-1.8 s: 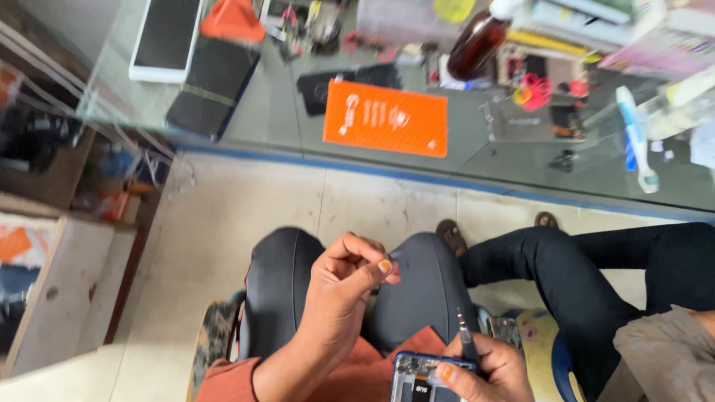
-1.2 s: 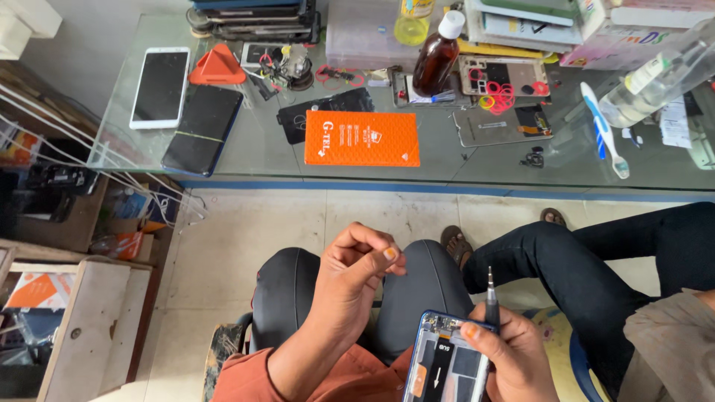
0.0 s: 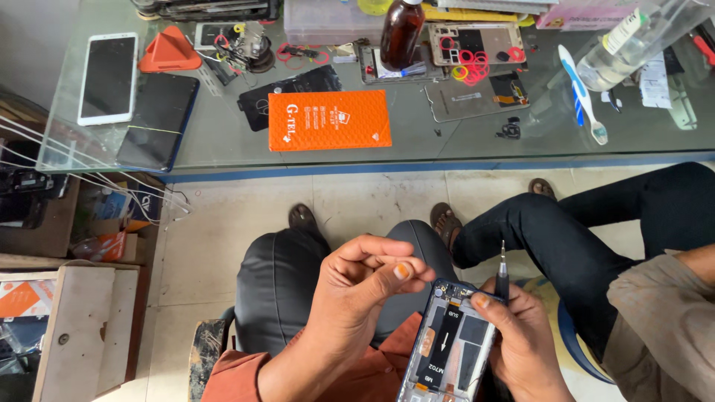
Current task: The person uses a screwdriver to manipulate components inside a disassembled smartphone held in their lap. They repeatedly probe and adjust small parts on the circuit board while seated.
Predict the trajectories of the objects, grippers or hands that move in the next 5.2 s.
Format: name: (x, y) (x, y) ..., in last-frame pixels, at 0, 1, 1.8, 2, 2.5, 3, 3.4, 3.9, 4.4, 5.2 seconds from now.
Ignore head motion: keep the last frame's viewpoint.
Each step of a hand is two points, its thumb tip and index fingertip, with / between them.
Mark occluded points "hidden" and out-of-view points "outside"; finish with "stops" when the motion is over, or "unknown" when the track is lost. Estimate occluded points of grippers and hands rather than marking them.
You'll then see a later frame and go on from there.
blue disassembled smartphone: (449, 351) (451, 359) (451, 371) (449, 373) (456, 380) (455, 373) (449, 376) (448, 369) (421, 385) (413, 401)
black and silver precision screwdriver: (502, 290) (502, 297) (493, 302) (494, 302) (494, 304) (502, 310) (495, 310) (492, 310) (457, 328) (451, 335)
left hand: (404, 267)/(408, 249) (458, 367)/(448, 338) (417, 319)/(392, 288) (411, 305)/(394, 271) (431, 335)/(411, 284) (442, 362)/(414, 308) (441, 355)/(411, 303) (415, 338)/(382, 294) (400, 328)/(371, 306) (408, 350)/(378, 324)
right hand: (482, 299)/(482, 305) (484, 306)/(482, 309) (474, 319)/(475, 319) (474, 316)/(474, 320) (477, 319)/(474, 321) (481, 324)/(482, 331) (474, 324)/(476, 333) (471, 324)/(475, 333) (435, 347)/(432, 344) (461, 363)/(433, 338)

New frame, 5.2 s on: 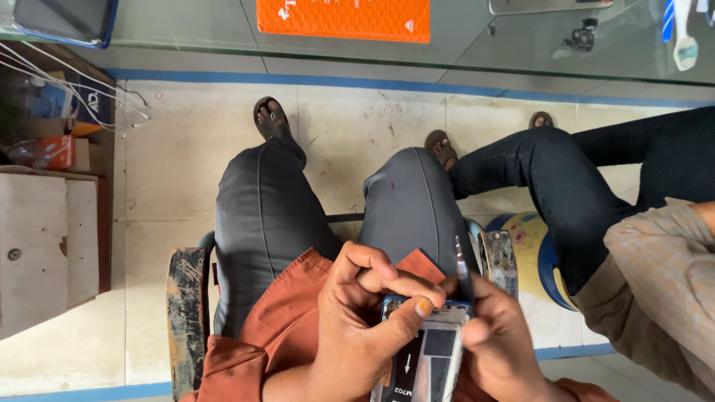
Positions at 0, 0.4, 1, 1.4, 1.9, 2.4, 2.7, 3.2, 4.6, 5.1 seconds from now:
black and silver precision screwdriver: (466, 288) (538, 277) (631, 288) (624, 348) (549, 360) (550, 364) (552, 367) (548, 372) (554, 357) (552, 361)
left hand: (424, 306)/(388, 274) (430, 310)/(393, 284) (427, 310)/(387, 287) (427, 310)/(387, 287) (424, 312)/(383, 292) (426, 314)/(383, 295) (428, 314)/(380, 298) (427, 314)/(379, 301) (426, 313)/(385, 305) (427, 315)/(385, 309)
right hand: (479, 321)/(442, 288) (567, 284)/(553, 231) (626, 340)/(590, 257) (635, 356)/(596, 309) (542, 344)/(521, 312) (527, 365)/(511, 327) (523, 365)/(513, 326) (512, 361)/(514, 329) (523, 361)/(523, 321) (518, 359)/(520, 318)

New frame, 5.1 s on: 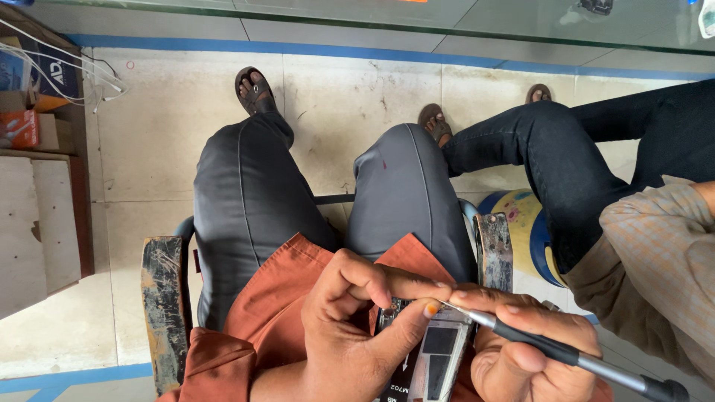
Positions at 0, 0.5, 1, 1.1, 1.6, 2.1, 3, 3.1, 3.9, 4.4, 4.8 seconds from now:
blue disassembled smartphone: (422, 360) (424, 361) (423, 362) (425, 362) (410, 355) (408, 355) (409, 357) (409, 357) (410, 360) stops
black and silver precision screwdriver: (560, 352) (564, 336) (563, 331) (564, 328) (537, 272) (538, 287) (544, 305) (544, 306) (549, 310) (552, 313) (557, 321)
left hand: (425, 304)/(380, 298) (429, 302)/(383, 294) (432, 304)/(387, 288) (433, 308)/(387, 288) (391, 297)/(387, 248) (395, 324)/(402, 272) (400, 311)/(409, 305) (400, 311)/(409, 306) (400, 324)/(409, 325) (406, 321)/(409, 330) (404, 318)/(404, 337)
right hand: (524, 351)/(525, 305) (545, 336)/(526, 299) (554, 337)/(528, 298) (558, 336)/(525, 297) (555, 283)/(509, 263) (560, 298)/(513, 269) (567, 321)/(517, 287) (565, 327)/(523, 288) (562, 329)/(547, 297) (569, 332)/(550, 291) (574, 339)/(552, 297)

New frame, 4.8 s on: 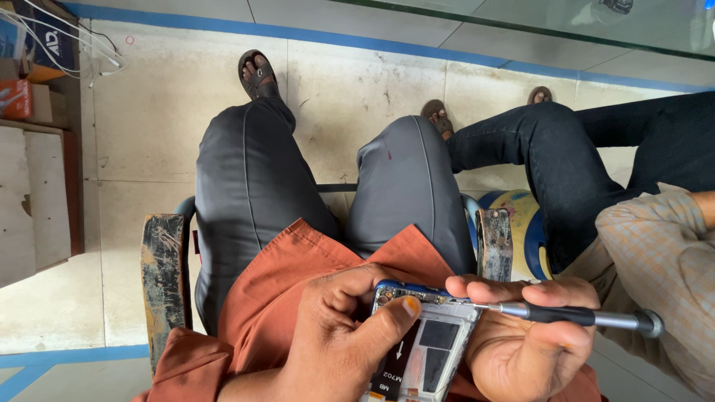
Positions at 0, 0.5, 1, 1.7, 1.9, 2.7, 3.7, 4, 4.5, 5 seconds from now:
black and silver precision screwdriver: (561, 315) (559, 305) (563, 306) (569, 320) (554, 353) (543, 345) (537, 347) (533, 345) (526, 343) (519, 349)
left hand: (410, 305)/(409, 324) (413, 304)/(419, 314) (411, 311)/(428, 308) (418, 308)/(411, 328) (419, 302)/(414, 313) (421, 305)/(413, 315) (414, 306)/(415, 306) stops
right hand: (577, 333)/(557, 291) (588, 316)/(533, 286) (592, 327)/(567, 278) (585, 340)/(561, 290) (567, 365)/(531, 312) (523, 358)/(501, 297) (504, 344)/(483, 292) (499, 345)/(477, 303) (496, 319)/(468, 303) (492, 344)/(473, 306)

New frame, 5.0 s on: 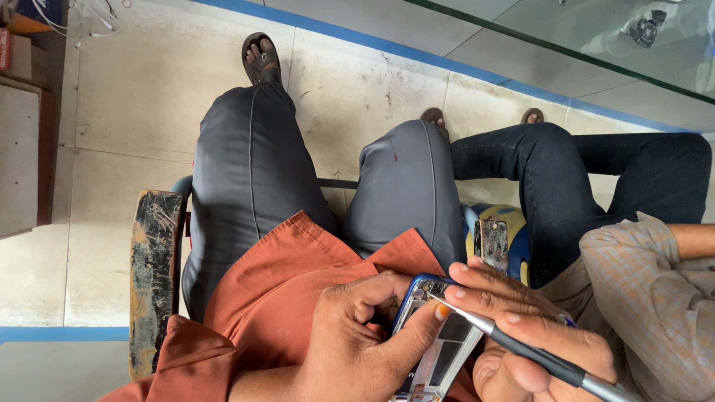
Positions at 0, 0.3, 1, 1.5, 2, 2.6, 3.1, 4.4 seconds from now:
black and silver precision screwdriver: (549, 362) (547, 364) (535, 366) (529, 369) (527, 372) (510, 366) (504, 365) (490, 366)
right hand: (519, 355)/(504, 316) (511, 363)/(502, 312) (513, 368)/(494, 316) (504, 368)/(490, 318) (489, 359)/(481, 312) (488, 362)/(483, 320) (482, 359)/(481, 317) (469, 355)/(479, 319)

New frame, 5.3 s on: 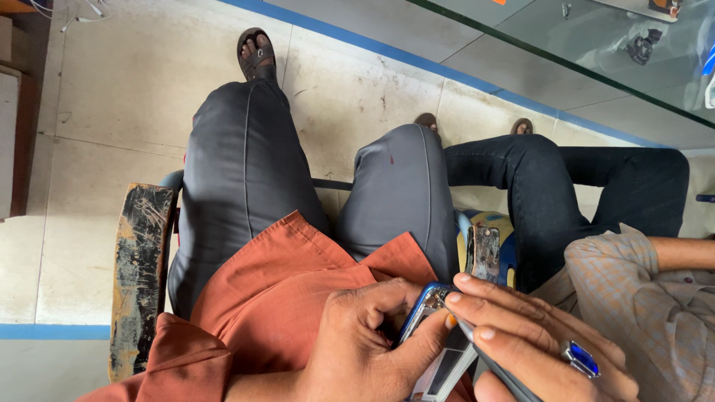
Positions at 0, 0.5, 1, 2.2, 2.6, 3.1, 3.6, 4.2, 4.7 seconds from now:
black and silver precision screwdriver: (506, 375) (535, 366) (541, 361) (569, 352) (531, 370) (530, 363) (517, 367) (508, 369) (522, 368)
right hand: (481, 362)/(484, 327) (471, 364)/(483, 302) (494, 339)/(493, 293) (538, 364)/(523, 311) (494, 371)/(505, 314) (499, 369)/(520, 316) (489, 372)/(528, 323) (494, 389)/(501, 325) (507, 373)/(546, 321)

